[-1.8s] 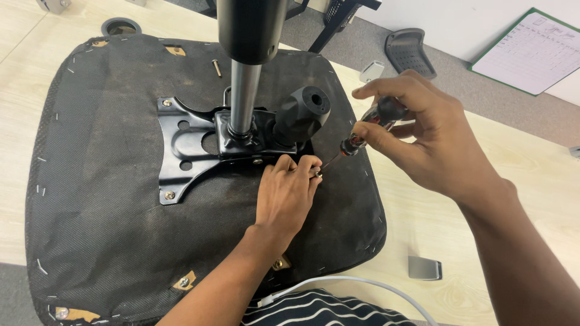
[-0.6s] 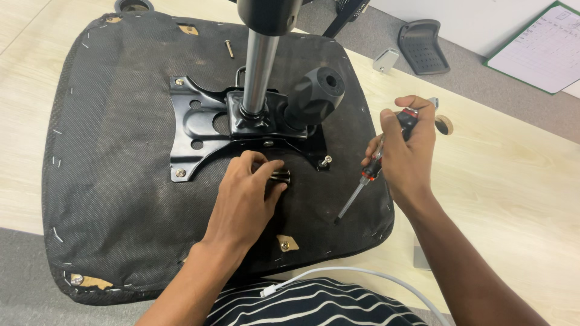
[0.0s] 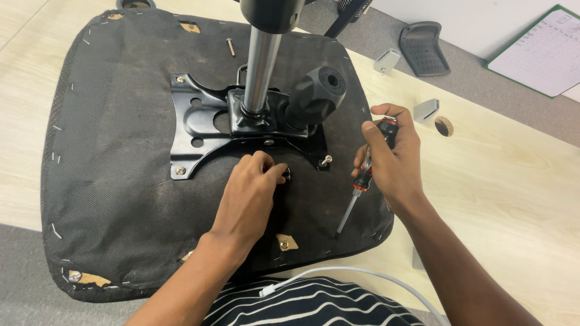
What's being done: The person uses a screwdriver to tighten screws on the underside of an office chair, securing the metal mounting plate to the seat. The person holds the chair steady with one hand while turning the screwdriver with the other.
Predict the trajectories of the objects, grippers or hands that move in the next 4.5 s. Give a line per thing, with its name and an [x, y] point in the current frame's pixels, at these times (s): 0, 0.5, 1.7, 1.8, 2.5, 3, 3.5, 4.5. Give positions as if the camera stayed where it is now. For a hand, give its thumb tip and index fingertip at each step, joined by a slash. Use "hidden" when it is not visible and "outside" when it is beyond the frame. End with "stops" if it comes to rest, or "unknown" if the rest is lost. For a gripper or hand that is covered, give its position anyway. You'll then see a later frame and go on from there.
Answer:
red and black screwdriver: [368, 168] [367, 172] [411, 112] [409, 111] [395, 105] [389, 103] [385, 100] [381, 153]
brass-headed screw: [285, 174] [303, 166] [318, 159] [318, 159] [317, 160] [315, 159] [314, 159] [308, 167]
left hand: [266, 187]/[284, 166] [297, 164]/[300, 159] [315, 162]/[318, 153] [314, 162]/[318, 154] [313, 163]/[318, 158] [311, 161]/[315, 153] [310, 162]/[314, 156] [307, 167]/[306, 165]
right hand: [366, 124]/[373, 114] [361, 125]/[366, 114] [439, 106]/[475, 65] [439, 106]/[475, 65] [411, 99]/[454, 44] [392, 97]/[441, 42] [407, 88]/[443, 34] [389, 121]/[410, 104]

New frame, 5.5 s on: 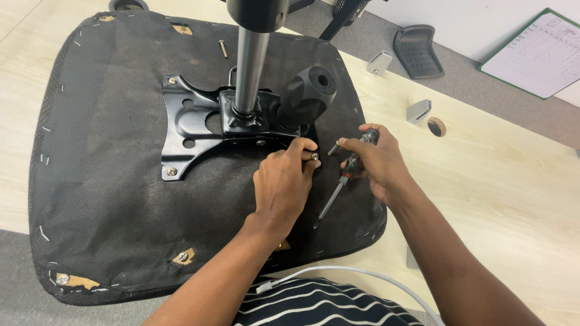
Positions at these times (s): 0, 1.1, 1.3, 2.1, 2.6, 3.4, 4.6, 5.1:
red and black screwdriver: [352, 167] [386, 126] [406, 122] [388, 119] [378, 109] [372, 108] [376, 113] [377, 112]
brass-headed screw: [314, 157] [324, 161] stops
left hand: [316, 162]/[310, 146] [323, 163]/[319, 159] [326, 165]/[320, 162] [323, 164]/[319, 164] [318, 162]/[314, 161] [317, 166]/[315, 165] [320, 167]/[316, 159] [323, 173]/[313, 154]
right hand: [341, 142]/[360, 128] [405, 114]/[429, 76] [426, 114]/[461, 78] [399, 111]/[429, 69] [397, 97]/[412, 55] [384, 106]/[403, 56] [383, 110]/[393, 59] [389, 106]/[410, 69]

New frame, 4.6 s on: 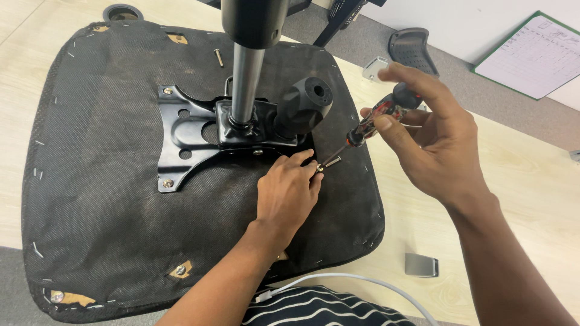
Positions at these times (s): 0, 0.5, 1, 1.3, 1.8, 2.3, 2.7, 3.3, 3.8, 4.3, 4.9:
red and black screwdriver: [373, 122] [375, 122] [371, 122] [367, 121] [362, 116] [361, 119] [361, 121] [359, 119] [361, 121] stops
right hand: [381, 119]/[390, 69] [386, 115]/[407, 79] [386, 122]/[400, 73] [381, 115]/[387, 66] [376, 115]/[382, 67] [379, 124]/[387, 84] [372, 121]/[392, 83] [377, 122]/[392, 88] [383, 121]/[383, 86] [377, 120]/[394, 91] [374, 123]/[387, 90]

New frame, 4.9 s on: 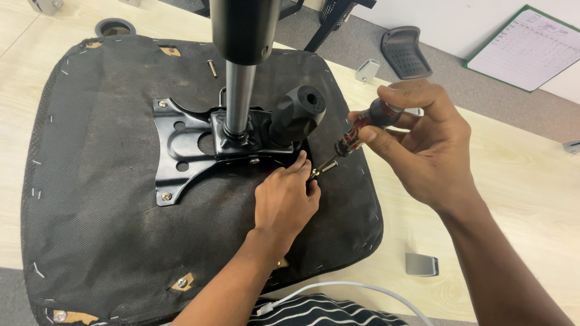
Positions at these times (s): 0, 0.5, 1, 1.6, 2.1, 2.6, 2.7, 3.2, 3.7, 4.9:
right hand: [369, 131]/[380, 99] [366, 131]/[381, 98] [369, 132]/[378, 100] [374, 135]/[377, 101] [371, 130]/[372, 96] [375, 119]/[391, 93] [371, 120]/[394, 97] [365, 124]/[378, 100] [366, 130]/[374, 101] [369, 128]/[387, 99]

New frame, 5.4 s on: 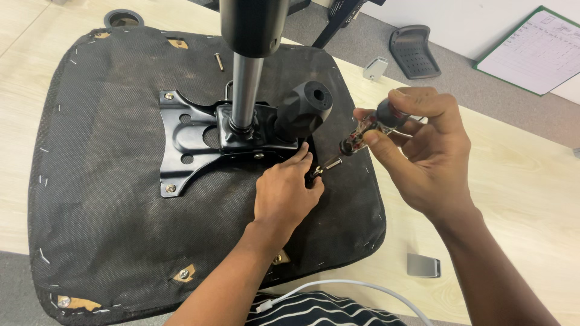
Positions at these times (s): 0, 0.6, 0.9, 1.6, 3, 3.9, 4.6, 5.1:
red and black screwdriver: [362, 133] [357, 131] [352, 134] [359, 131] [358, 133] [359, 139] [356, 135] [346, 133]
right hand: [368, 135]/[390, 104] [363, 139]/[377, 102] [378, 134]/[375, 104] [372, 131]/[386, 98] [368, 135]/[383, 101] [374, 141]/[385, 111] [357, 132]/[393, 104] [354, 132]/[374, 112]

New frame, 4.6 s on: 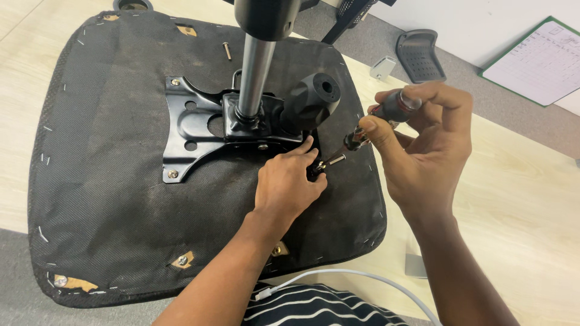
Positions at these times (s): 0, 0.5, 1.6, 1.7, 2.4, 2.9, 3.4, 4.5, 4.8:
red and black screwdriver: [367, 129] [357, 126] [373, 122] [374, 122] [377, 120] [372, 121] [371, 119] [368, 122] [364, 120]
right hand: [368, 126]/[407, 98] [365, 125]/[387, 105] [390, 116]/[411, 90] [389, 119]/[410, 93] [385, 115]/[402, 80] [383, 115]/[401, 75] [385, 115]/[404, 73] [377, 118]/[401, 89] [380, 122]/[391, 87]

